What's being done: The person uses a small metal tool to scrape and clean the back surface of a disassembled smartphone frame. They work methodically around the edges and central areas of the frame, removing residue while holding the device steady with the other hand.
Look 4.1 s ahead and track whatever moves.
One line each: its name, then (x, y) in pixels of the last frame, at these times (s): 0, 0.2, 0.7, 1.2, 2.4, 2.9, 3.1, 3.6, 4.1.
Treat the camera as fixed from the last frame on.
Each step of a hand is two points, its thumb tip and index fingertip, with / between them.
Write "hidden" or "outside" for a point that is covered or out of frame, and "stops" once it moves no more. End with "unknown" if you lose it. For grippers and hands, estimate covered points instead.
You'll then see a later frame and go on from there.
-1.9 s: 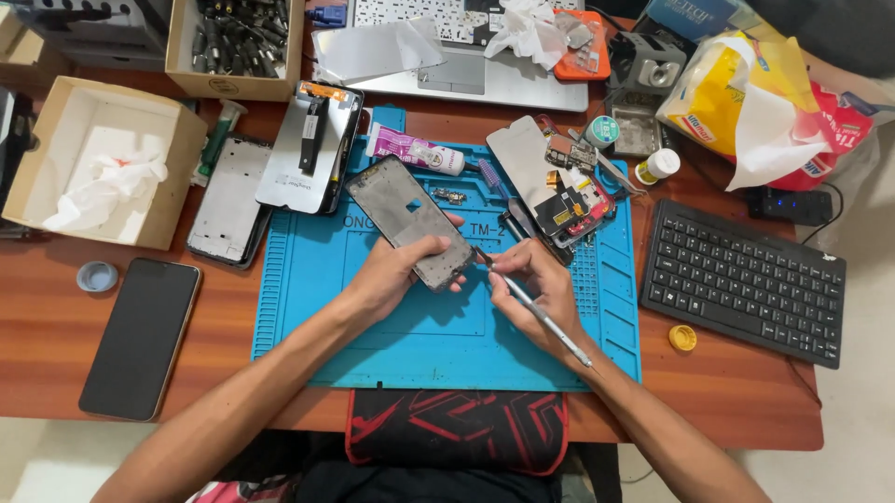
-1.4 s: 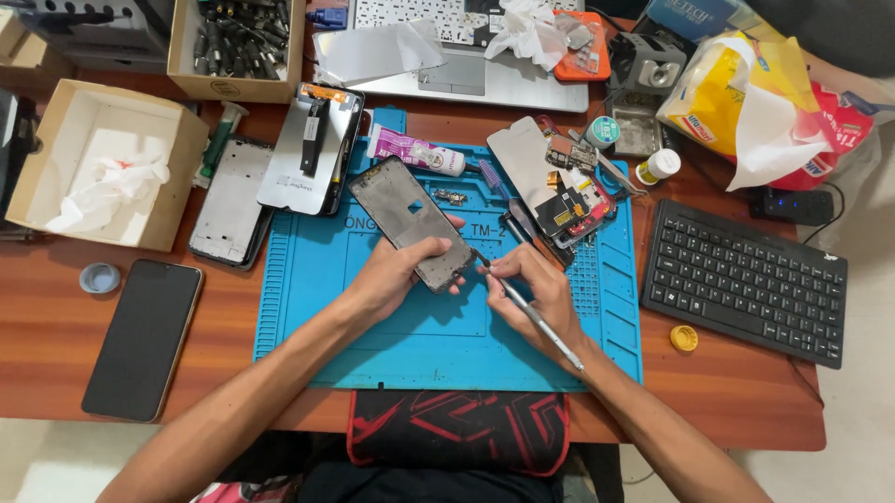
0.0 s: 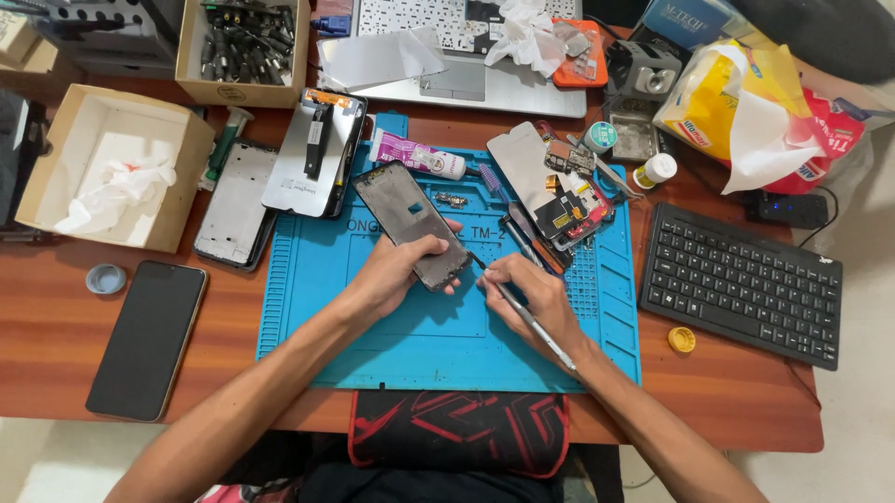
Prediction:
gray smartphone frame: (413, 226) (410, 223) (424, 228) (441, 233) (415, 240) stops
left hand: (446, 244)/(461, 225) (446, 240)/(459, 224) (472, 252)/(457, 225) (461, 228)/(446, 212) (429, 254)/(446, 263) (424, 262)/(442, 261) stops

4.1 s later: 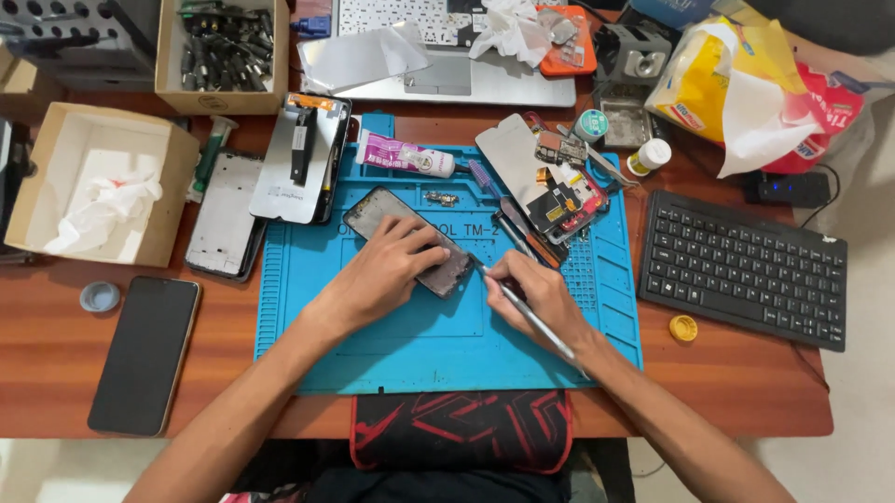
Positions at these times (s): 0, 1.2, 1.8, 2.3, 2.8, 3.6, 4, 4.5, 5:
gray smartphone frame: (407, 242) (407, 241) (407, 241) (426, 241) (438, 254) (441, 256) (441, 256) (441, 257) (433, 245)
silver metal scraping tool: (527, 313) (528, 309) (526, 308) (527, 301) (518, 306) (512, 308) (512, 307) (518, 303) (543, 296)
left hand: (419, 265)/(438, 265) (418, 251)/(446, 262) (417, 249)/(443, 264) (463, 270)/(458, 269) (463, 284)/(462, 279) (464, 287)/(464, 281) (465, 285)/(463, 281) (468, 286)/(468, 281) (460, 269)/(471, 263)
right hand: (485, 282)/(489, 279) (484, 282)/(486, 281) (481, 278)/(484, 278) (480, 266)/(477, 255) (482, 272)/(485, 273) (482, 278)/(489, 280) (481, 281)/(490, 281) (483, 279)/(495, 282) (511, 261)/(512, 269)

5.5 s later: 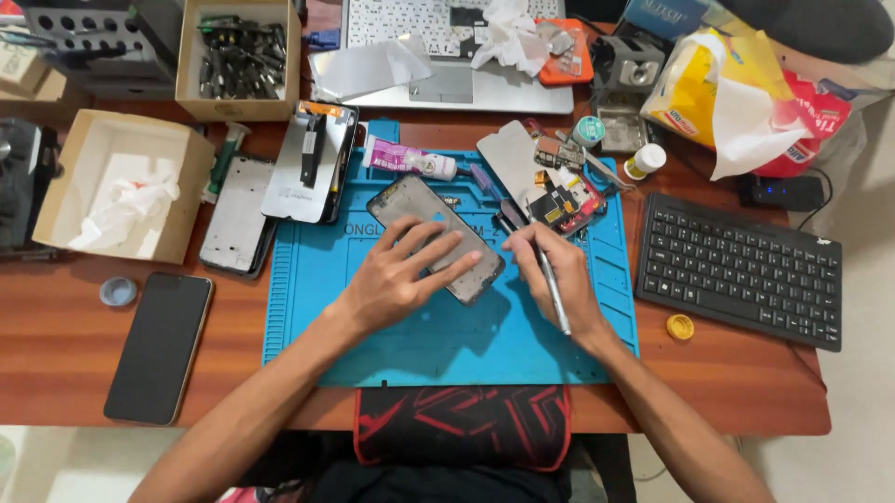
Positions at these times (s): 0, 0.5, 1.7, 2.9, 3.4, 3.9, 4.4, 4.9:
gray smartphone frame: (435, 239) (437, 237) (414, 239) (415, 240) (414, 231) stops
silver metal scraping tool: (551, 286) (529, 300) (531, 306) (531, 301) (536, 295) (539, 295) (538, 296) (531, 298)
left hand: (459, 260)/(476, 254) (462, 260)/(469, 261) (432, 259)/(446, 256) (431, 265)/(447, 254) (431, 253)/(448, 251) stops
right hand: (513, 238)/(504, 252) (495, 260)/(498, 263) (490, 274)/(492, 271) (488, 274)/(494, 272) (491, 270)/(493, 264) stops

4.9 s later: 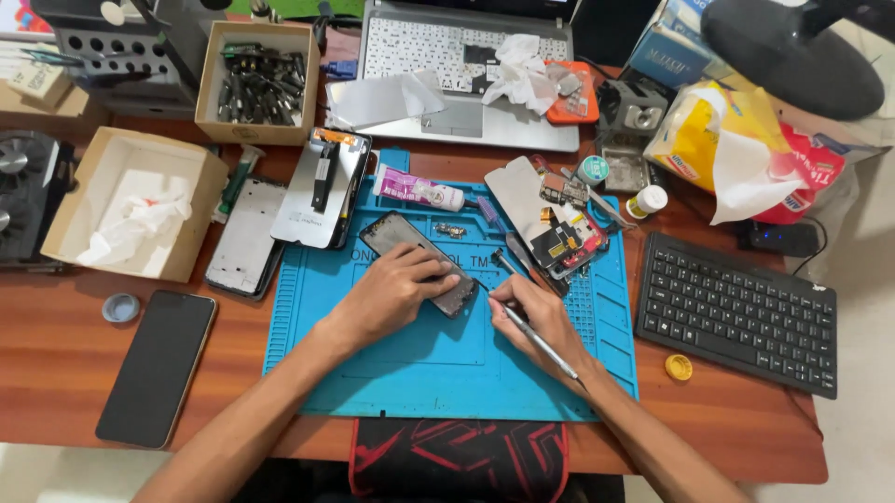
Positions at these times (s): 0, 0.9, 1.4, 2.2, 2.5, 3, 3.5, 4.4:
gray smartphone frame: (417, 263) (417, 265) (439, 264) (443, 256) (449, 259) (451, 265) stops
silver metal scraping tool: (533, 334) (535, 334) (546, 319) (554, 316) (564, 309) stops
left hand: (440, 279)/(452, 284) (442, 287)/(457, 274) (466, 290)/(485, 288) (464, 286)/(486, 282) (471, 290)/(491, 283) (478, 297)/(488, 291) (471, 287)/(491, 284) (477, 294)/(495, 292)
right hand: (490, 303)/(492, 300) (491, 304)/(495, 299) (496, 293)/(491, 296) (499, 287)/(485, 291) (507, 285)/(497, 282) (510, 290)/(499, 283) (516, 291)/(501, 281) (509, 287)/(504, 286)

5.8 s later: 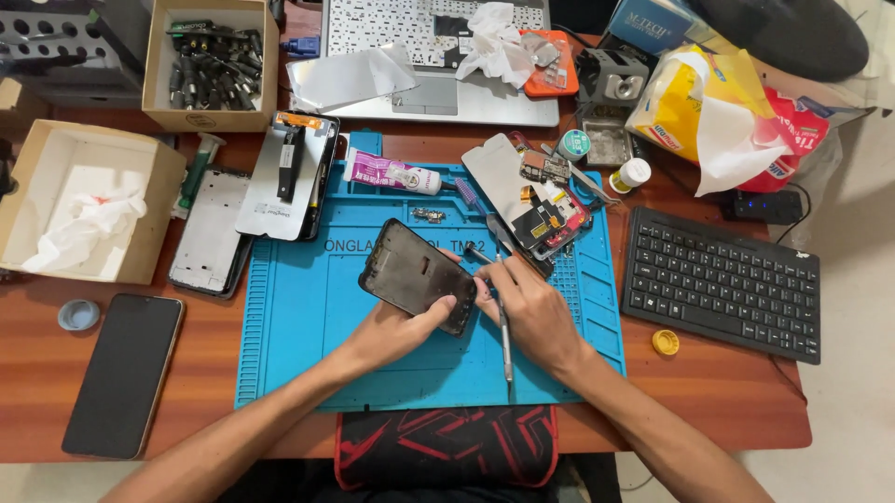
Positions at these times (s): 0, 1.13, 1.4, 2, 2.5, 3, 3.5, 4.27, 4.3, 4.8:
gray smartphone frame: (420, 277) (412, 271) (412, 268) (404, 263) (423, 284) (422, 281) (431, 290) (402, 263) stops
silver metal scraping tool: (503, 324) (509, 323) (526, 321) (530, 312) (500, 325) (509, 327) (504, 338) (547, 327) (549, 325) (537, 318)
left hand: (464, 291)/(462, 271) (466, 286)/(448, 252) (437, 296)/(428, 264) (440, 280)/(439, 243) (464, 286)/(463, 295) (465, 294)/(451, 325) (471, 299)/(464, 320) (443, 284)/(445, 251) (439, 277)/(450, 239) (437, 283)/(439, 226)
right hand: (476, 283)/(479, 276) (477, 288)/(483, 293) (485, 286)/(485, 292) (480, 276)/(478, 278) (475, 288)/(482, 287) (479, 291)/(486, 294) (477, 294)/(484, 297) (511, 271)/(506, 293) (513, 267)/(507, 294) (485, 272)/(480, 266)

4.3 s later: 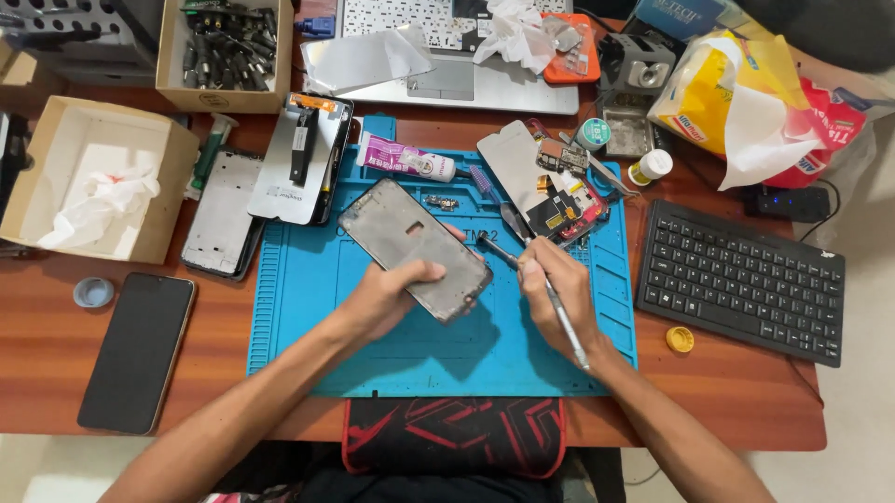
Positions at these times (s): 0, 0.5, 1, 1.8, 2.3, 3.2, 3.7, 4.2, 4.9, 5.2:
gray smartphone frame: (415, 250) (414, 249) (420, 256) (441, 269) (445, 267) (422, 253) (411, 243) (416, 249) (428, 254) (427, 256)
silver metal scraping tool: (564, 319) (552, 311) (529, 318) (506, 329) (508, 328) (522, 333) (555, 316) (539, 313) stops
left hand: (453, 266)/(465, 228) (451, 272)/(453, 214) (463, 271)/(461, 236) (466, 284)/(486, 271) (474, 286)/(483, 297) (452, 270)/(450, 249) (438, 270)/(466, 231) (444, 265)/(457, 230) (477, 262)/(454, 226) (453, 263)/(466, 235)
right hand: (529, 258)/(522, 285) (500, 263)/(495, 256) (490, 273)/(489, 268) (478, 284)/(489, 283) (486, 285)/(490, 284) (486, 285)/(496, 287) (515, 257)/(508, 277) (490, 267)/(485, 260) (478, 269)/(479, 270) (489, 262)/(480, 260)

